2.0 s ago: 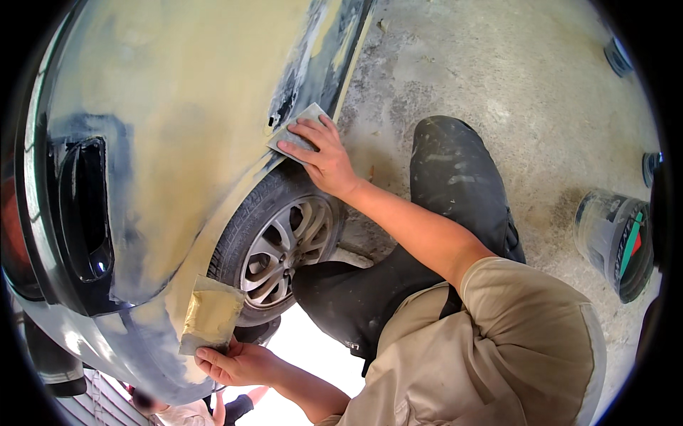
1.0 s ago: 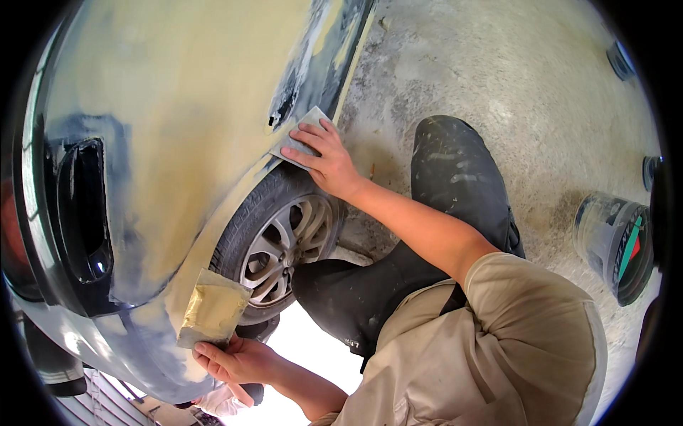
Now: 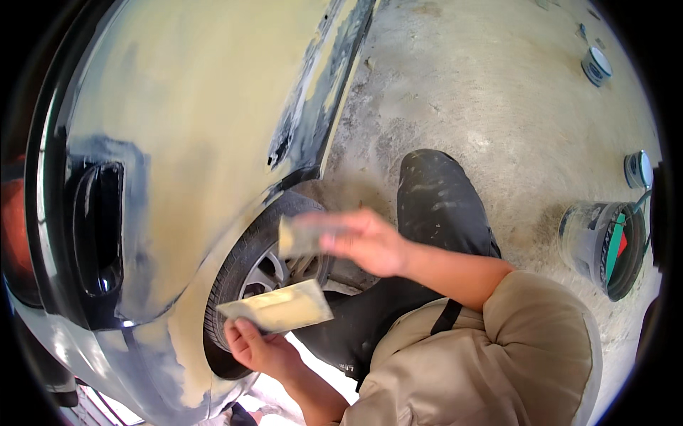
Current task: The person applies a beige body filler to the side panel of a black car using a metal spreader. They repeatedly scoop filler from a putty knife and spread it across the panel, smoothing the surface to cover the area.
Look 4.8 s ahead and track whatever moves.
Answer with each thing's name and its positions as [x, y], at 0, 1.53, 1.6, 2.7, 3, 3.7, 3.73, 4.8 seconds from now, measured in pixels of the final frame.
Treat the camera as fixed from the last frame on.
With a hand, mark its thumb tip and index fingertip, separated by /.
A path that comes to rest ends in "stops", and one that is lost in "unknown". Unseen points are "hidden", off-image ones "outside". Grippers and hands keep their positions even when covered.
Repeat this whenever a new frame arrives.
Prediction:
flat metal spreader: [307, 235] [284, 202] [284, 207] [263, 315] [251, 316] [335, 165] [334, 164] [319, 162]
putty knife loaded with beige filler: [277, 309] [253, 339] [254, 340] [233, 334] [226, 315] [194, 302] [195, 298] [244, 319]
left hand: [237, 325]/[239, 313] [219, 361]/[217, 347] [220, 360]/[219, 347] [231, 373]/[228, 364] [223, 360]/[222, 345] [173, 346]/[167, 330] [172, 346]/[167, 331] [216, 349]/[208, 339]
right hand: [323, 242]/[296, 224] [295, 221]/[274, 204] [296, 228]/[275, 213] [290, 328]/[256, 338] [264, 342]/[238, 345] [338, 153]/[337, 152] [337, 154]/[334, 152] [320, 145]/[318, 143]

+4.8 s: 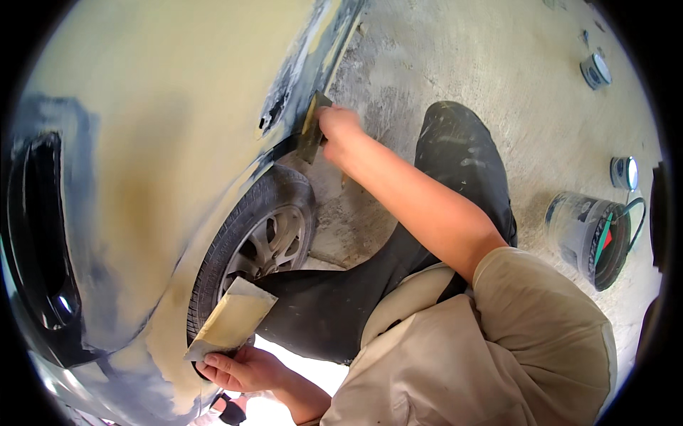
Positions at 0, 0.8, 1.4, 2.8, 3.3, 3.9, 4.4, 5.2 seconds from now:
flat metal spreader: [313, 128] [310, 124] [301, 121] [319, 102] [318, 94] [311, 83] [369, 58] [362, 193]
putty knife loaded with beige filler: [232, 319] [266, 304] [270, 297] [257, 309] [266, 308] [270, 307] [268, 311] [247, 306]
left hand: [205, 361]/[193, 348] [237, 335]/[238, 325] [246, 324]/[246, 315] [225, 325]/[220, 311] [233, 323]/[227, 312] [237, 325]/[234, 314] [232, 328]/[229, 316] [191, 324]/[188, 299]
right hand: [315, 109]/[313, 106] [315, 104]/[313, 103] [304, 101]/[301, 97] [325, 87]/[323, 85] [323, 76]/[318, 75] [320, 57]/[316, 57] [384, 41]/[378, 33] [369, 190]/[342, 184]

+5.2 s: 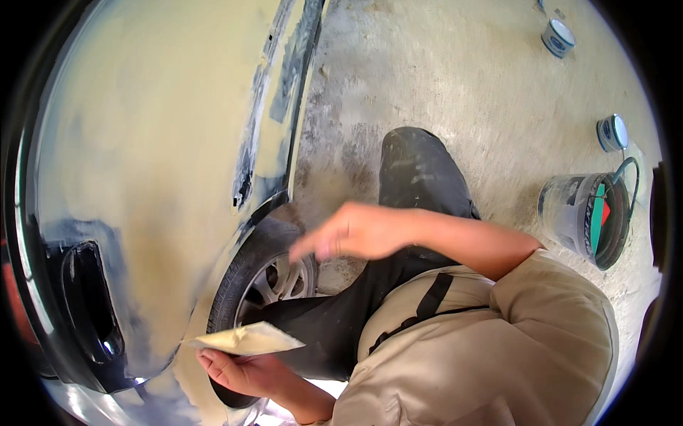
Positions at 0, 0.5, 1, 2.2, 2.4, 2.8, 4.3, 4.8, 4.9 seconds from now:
flat metal spreader: [315, 245] [303, 156] [295, 154] [288, 131] [316, 145] [306, 179] [286, 183] [269, 182] [286, 169]
putty knife loaded with beige filler: [246, 340] [263, 358] [279, 355] [286, 357] [286, 356] [284, 358] stops
left hand: [205, 355]/[201, 337] [239, 364]/[236, 352] [254, 358]/[251, 349] [258, 359]/[256, 350] [258, 359]/[255, 350] [257, 359]/[253, 349] [258, 359]/[253, 348] [257, 362]/[253, 352] [250, 363]/[248, 351]
right hand: [319, 242]/[299, 240] [302, 142]/[297, 141] [296, 137]/[292, 137] [296, 110]/[287, 115] [323, 124]/[311, 130] [312, 163]/[302, 168] [288, 166]/[283, 167] [281, 160]/[268, 155] [304, 154]/[289, 140]

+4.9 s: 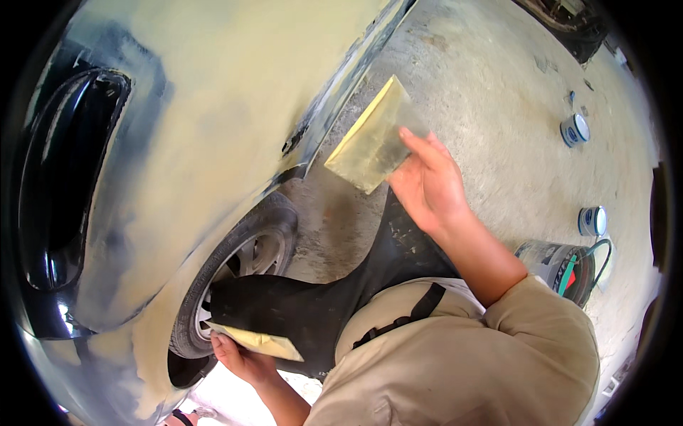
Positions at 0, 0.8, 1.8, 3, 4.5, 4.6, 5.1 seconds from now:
flat metal spreader: [377, 135] [327, 173] [298, 177] [493, 164] [332, 122] [333, 119] [336, 110]
putty knife loaded with beige filler: [258, 342] [254, 326] [269, 336] [388, 203] [223, 348] [222, 346] [226, 343]
left hand: [221, 339]/[220, 324] [213, 343]/[209, 328] [228, 345]/[226, 331] [380, 316]/[354, 287] [211, 344]/[212, 334] [210, 341]/[213, 334] [211, 339]/[212, 326]
right hand: [407, 130]/[389, 112] [340, 172]/[336, 166] [320, 175]/[314, 169] [499, 198]/[501, 179] [341, 109]/[336, 109] [341, 109]/[335, 108] [343, 95]/[338, 94]

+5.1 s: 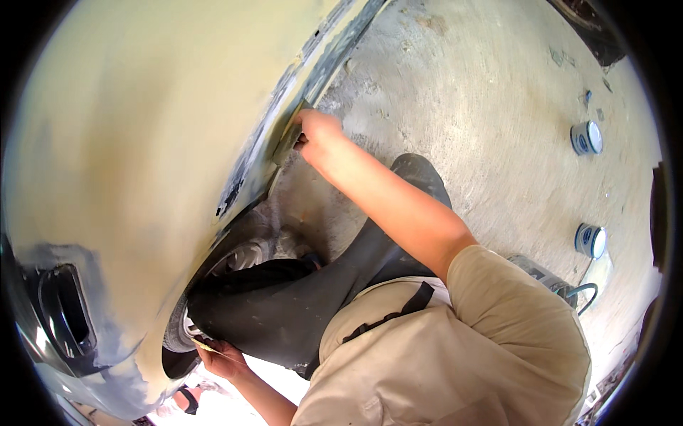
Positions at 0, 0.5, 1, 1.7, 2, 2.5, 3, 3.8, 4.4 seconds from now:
flat metal spreader: [290, 133] [284, 123] [332, 120] [310, 110] [308, 105] [305, 98] [331, 75] [334, 180] [315, 112]
putty knife loaded with beige filler: [207, 347] [218, 346] [214, 348] [199, 344] [210, 346] [219, 348] [217, 343] [215, 324] [206, 345]
left hand: [196, 344]/[196, 335] [198, 342]/[196, 330] [195, 343]/[196, 334] [194, 343]/[196, 336] [197, 343]/[197, 333] [198, 343]/[197, 330] [195, 342]/[195, 328] [175, 338]/[170, 314] [197, 344]/[196, 333]
right hand: [297, 116]/[293, 114] [293, 99]/[289, 96] [343, 106]/[338, 106] [321, 95]/[315, 94] [317, 88]/[313, 87] [312, 78]/[308, 75] [347, 59]/[340, 53] [355, 191]/[336, 183] [325, 100]/[319, 98]

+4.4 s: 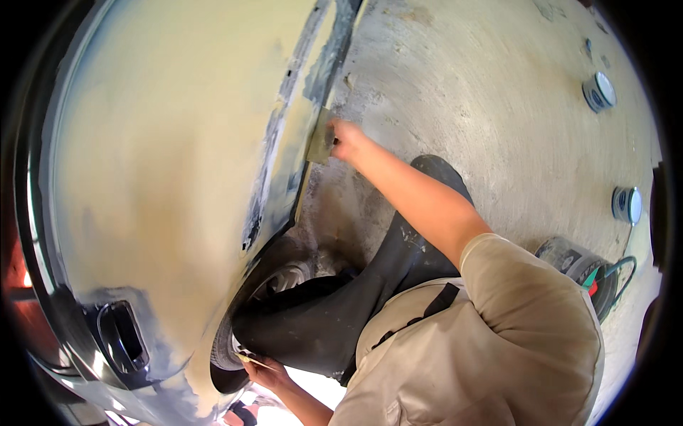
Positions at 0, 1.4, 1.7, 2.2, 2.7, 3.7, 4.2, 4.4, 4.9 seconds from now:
flat metal spreader: [322, 136] [333, 153] [323, 169] [313, 156] [304, 152] [301, 319] [339, 190] [329, 172] [304, 175]
putty knife loaded with beige filler: [253, 360] [262, 357] [263, 361] [265, 361] [268, 360] [295, 317] [261, 339] [260, 345] [266, 342]
left hand: [244, 360]/[243, 351] [247, 359]/[243, 347] [251, 360]/[244, 348] [252, 361]/[243, 348] [252, 360]/[246, 348] [253, 327]/[258, 316] [229, 353]/[221, 339] [229, 357]/[223, 343] [235, 354]/[232, 341]
right hand: [328, 123]/[323, 122] [343, 137]/[333, 138] [333, 152]/[327, 152] [319, 141]/[317, 137] [306, 134]/[306, 131] [330, 322]/[294, 314] [344, 184]/[335, 177] [339, 156]/[336, 152] [311, 156]/[305, 156]

